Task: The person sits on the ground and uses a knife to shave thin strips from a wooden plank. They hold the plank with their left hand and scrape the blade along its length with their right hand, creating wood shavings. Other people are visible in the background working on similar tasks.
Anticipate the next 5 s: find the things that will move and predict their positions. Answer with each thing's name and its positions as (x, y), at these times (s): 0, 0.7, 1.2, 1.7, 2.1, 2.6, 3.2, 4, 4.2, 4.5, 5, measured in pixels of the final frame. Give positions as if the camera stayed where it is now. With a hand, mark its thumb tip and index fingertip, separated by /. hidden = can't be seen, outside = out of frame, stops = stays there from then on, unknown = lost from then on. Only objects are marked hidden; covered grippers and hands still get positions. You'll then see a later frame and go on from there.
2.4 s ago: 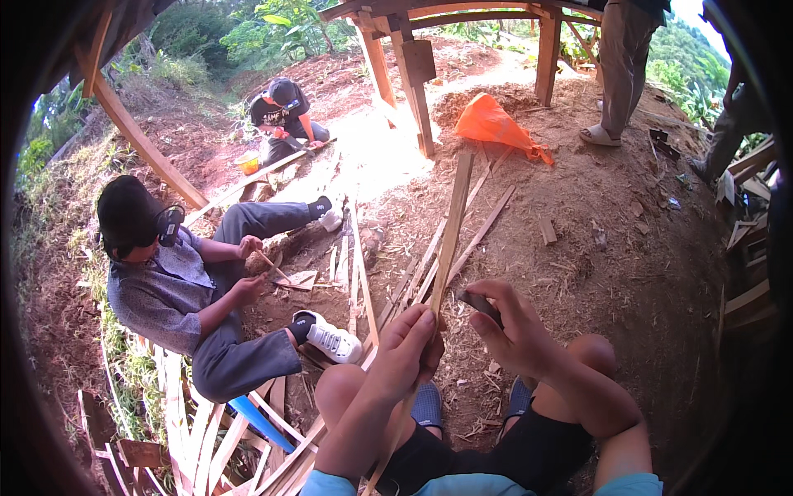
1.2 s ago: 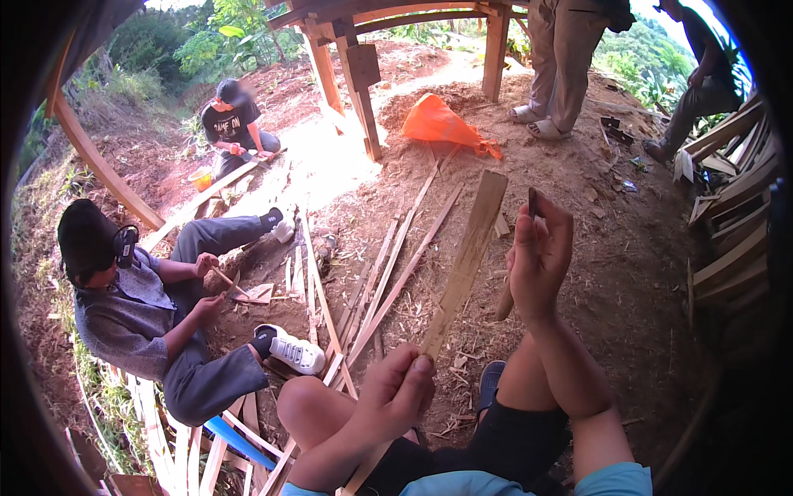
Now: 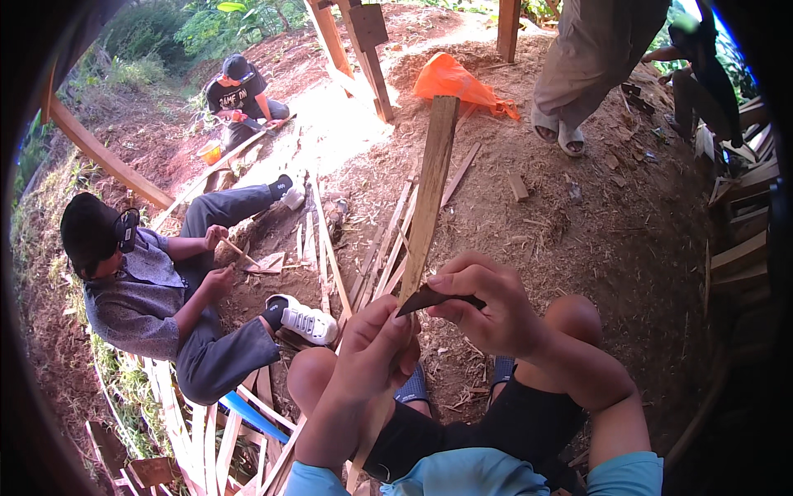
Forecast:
long thin wooden strip: (411, 280) (397, 284) (393, 283) (402, 281) (408, 293) (395, 286) (408, 297) (390, 292) (395, 290) (398, 295) (404, 307)
curved knife with wooden handle: (456, 298) (448, 304) (425, 302) (454, 275) (484, 238) (426, 296) (451, 288) (423, 302) (426, 293) (428, 294) (512, 230)
left hand: (394, 308)/(411, 324) (384, 304)/(403, 318) (385, 314)/(401, 319) (395, 313)/(410, 329) (399, 311)/(411, 327) (385, 304)/(399, 320) (401, 325)/(412, 342) (379, 305)/(396, 323) (386, 311)/(397, 333) (389, 325)/(398, 348) (396, 323)/(407, 337)
right hand: (435, 308)/(433, 285) (433, 314)/(433, 290) (429, 311)/(427, 289) (436, 283)/(443, 261) (481, 247)/(485, 223) (427, 303)/(425, 284) (444, 288)/(455, 266) (416, 307)/(414, 289) (421, 299)/(422, 280) (424, 300)/(429, 282) (505, 217)/(509, 199)

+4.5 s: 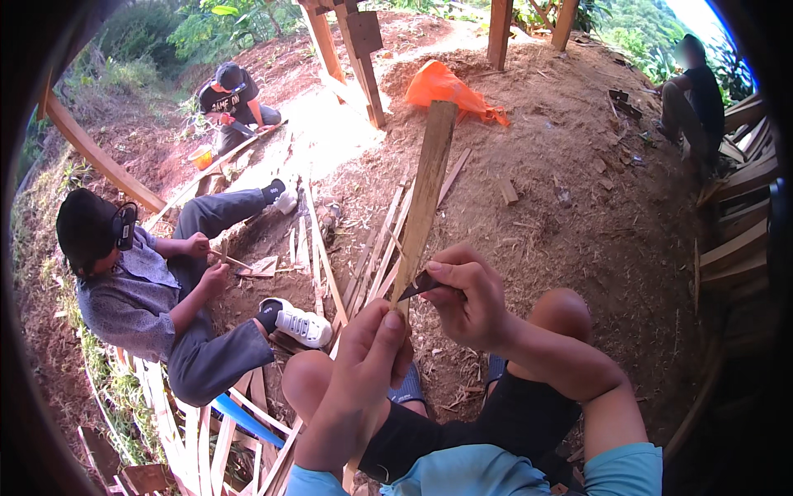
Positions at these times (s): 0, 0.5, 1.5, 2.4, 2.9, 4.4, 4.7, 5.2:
long thin wooden strip: (403, 285) (406, 299) (396, 282) (394, 285) (412, 283) (414, 288) (420, 289) (379, 290)
curved knife with wooden handle: (431, 283) (508, 223) (413, 296) (430, 279) (443, 257) (468, 256) (473, 255) (456, 245)
left hand: (395, 313)/(403, 337) (399, 314)/(409, 329) (392, 305)/(397, 325) (392, 301)/(408, 300) (412, 322)/(405, 282) (416, 323)/(402, 287) (422, 326)/(406, 289) (372, 302)/(398, 301)
right hand: (427, 289)/(432, 271) (501, 211)/(505, 194) (419, 303)/(415, 281) (428, 288)/(425, 267) (441, 265)/(441, 248) (438, 259)/(440, 261) (442, 264)/(451, 265) (438, 260)/(441, 239)

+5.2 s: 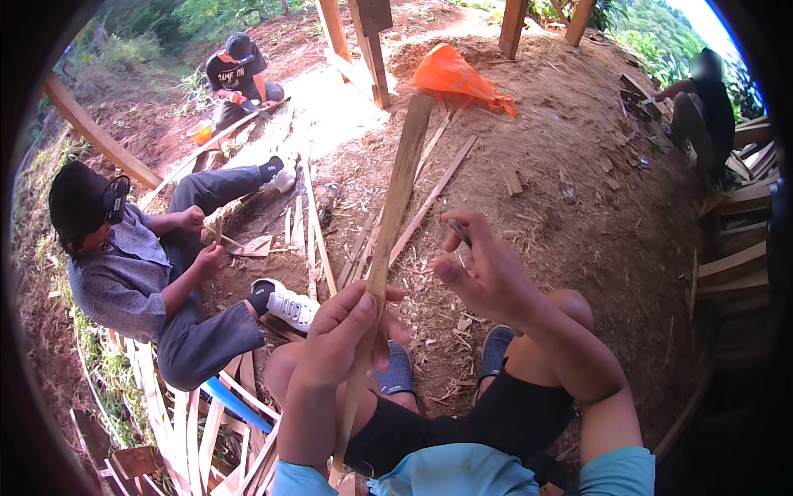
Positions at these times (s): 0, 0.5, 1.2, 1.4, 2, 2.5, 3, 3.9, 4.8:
long thin wooden strip: (377, 283) (386, 285) (402, 294) (418, 307) (406, 291) (403, 291) (395, 291) (382, 303) (381, 303)
curved knife with wooden handle: (463, 238) (421, 287) (462, 250) (529, 229) (453, 252) (530, 194) (430, 276) (434, 279) (446, 258)
left hand: (369, 296)/(397, 295) (374, 294)/(392, 322) (395, 308)/(406, 336) (411, 319)/(413, 345) (396, 302)/(409, 329) (394, 310)/(403, 334) (387, 305)/(398, 332) (374, 322)/(389, 341) (373, 320)/(385, 345)
right hand: (444, 253)/(447, 230) (419, 297)/(422, 280) (450, 257)/(465, 243) (524, 187)/(529, 186) (443, 265)/(463, 246) (527, 191)/(535, 185) (422, 293)/(438, 276) (418, 296)/(436, 280) (429, 273)/(446, 261)

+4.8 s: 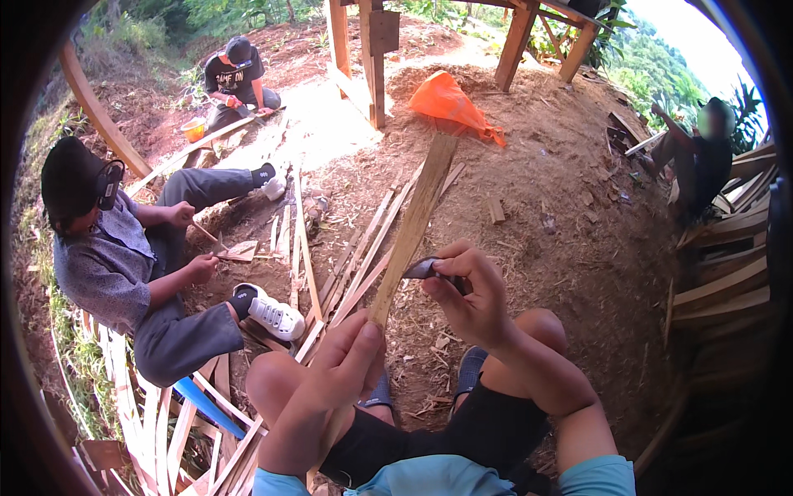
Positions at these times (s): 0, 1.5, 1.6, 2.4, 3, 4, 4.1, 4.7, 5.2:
long thin wooden strip: (380, 308) (370, 307) (365, 308) (364, 302) (357, 312) (441, 303) (439, 298) stops
curved knife with wooden handle: (441, 270) (442, 274) (426, 285) (395, 299) (421, 273) (498, 260) (496, 261) (497, 263) (488, 264)
left hand: (373, 322)/(380, 348) (365, 318)/(370, 346) (358, 315)/(364, 346) (356, 323)/(373, 336) (347, 325)/(354, 352) (438, 312)/(440, 336) (435, 310)/(436, 331) (440, 307)/(444, 318) (439, 308)/(434, 320)
right hand: (425, 283)/(441, 273) (456, 260)/(467, 248) (415, 294)/(427, 278) (382, 307)/(391, 287) (406, 284)/(418, 260) (493, 273)/(500, 247) (490, 275)/(495, 249) (490, 276)/(497, 248) (484, 274)/(489, 251)

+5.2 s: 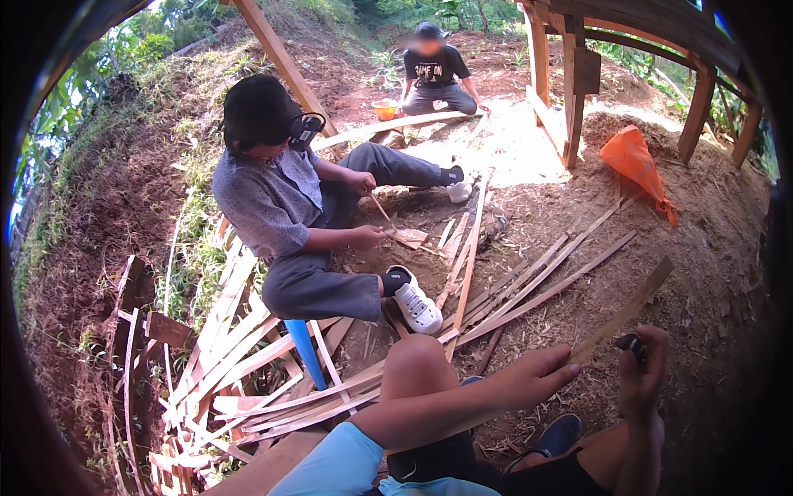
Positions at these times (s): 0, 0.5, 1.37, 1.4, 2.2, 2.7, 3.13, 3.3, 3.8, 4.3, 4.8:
long thin wooden strip: (581, 353) (577, 352) (573, 355) (573, 354) (574, 367) (571, 349) (573, 350) (577, 372) (567, 351) (575, 361) (563, 355)
curved knife with wooden handle: (633, 343) (618, 340) (611, 356) (610, 356) (689, 327) (615, 349) (630, 339) (668, 339) (618, 345) (649, 329) (618, 343)
left hand: (581, 366)/(569, 375) (564, 358)/(554, 380) (563, 362)/(554, 386) (563, 360)/(554, 385) (565, 377)/(552, 399) (561, 356)/(556, 379) (567, 358)/(556, 383) (572, 374)/(556, 397) (560, 357)/(549, 381) (569, 368)/(555, 393) (558, 363)/(547, 385)
right hand: (627, 352)/(639, 332) (608, 345)/(625, 327) (598, 361)/(614, 349) (597, 360)/(613, 349) (695, 313)/(698, 310) (602, 355)/(618, 344) (621, 341)/(636, 334) (683, 314)/(683, 313) (605, 347)/(621, 338) (649, 329)/(657, 324) (606, 348)/(622, 337)

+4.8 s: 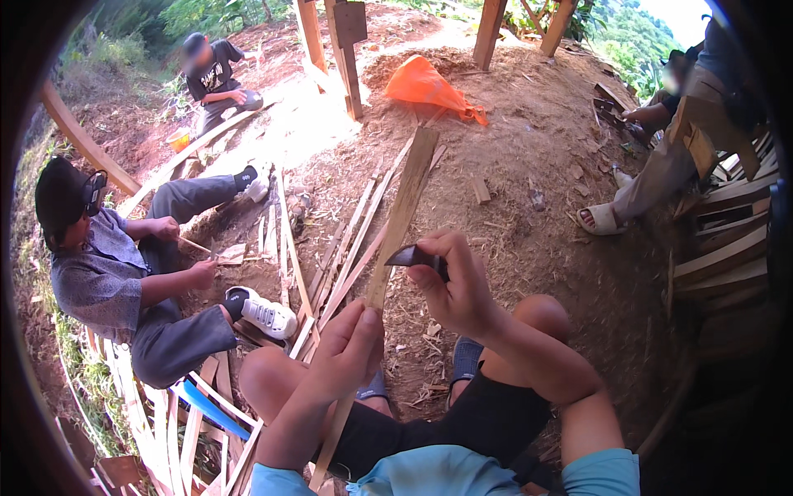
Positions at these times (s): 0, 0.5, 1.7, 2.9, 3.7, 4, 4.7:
long thin wooden strip: (374, 298) (370, 299) (370, 301) (352, 292) (347, 294) (346, 293) (354, 290)
curved knife with wooden handle: (426, 258) (478, 218) (413, 251) (387, 302) (384, 303) (380, 302) (389, 274)
left hand: (371, 309)/(379, 334) (368, 312)/(374, 334) (367, 311)/(373, 335) (342, 295)/(355, 322) (337, 300)/(353, 322) (337, 300)/(355, 317) (346, 297)/(364, 316)
right hand: (413, 269)/(428, 250) (475, 221)/(481, 211) (404, 261)/(416, 245) (379, 315)/(389, 293) (377, 316)/(387, 294) (374, 313)/(383, 294) (377, 285)/(394, 264)

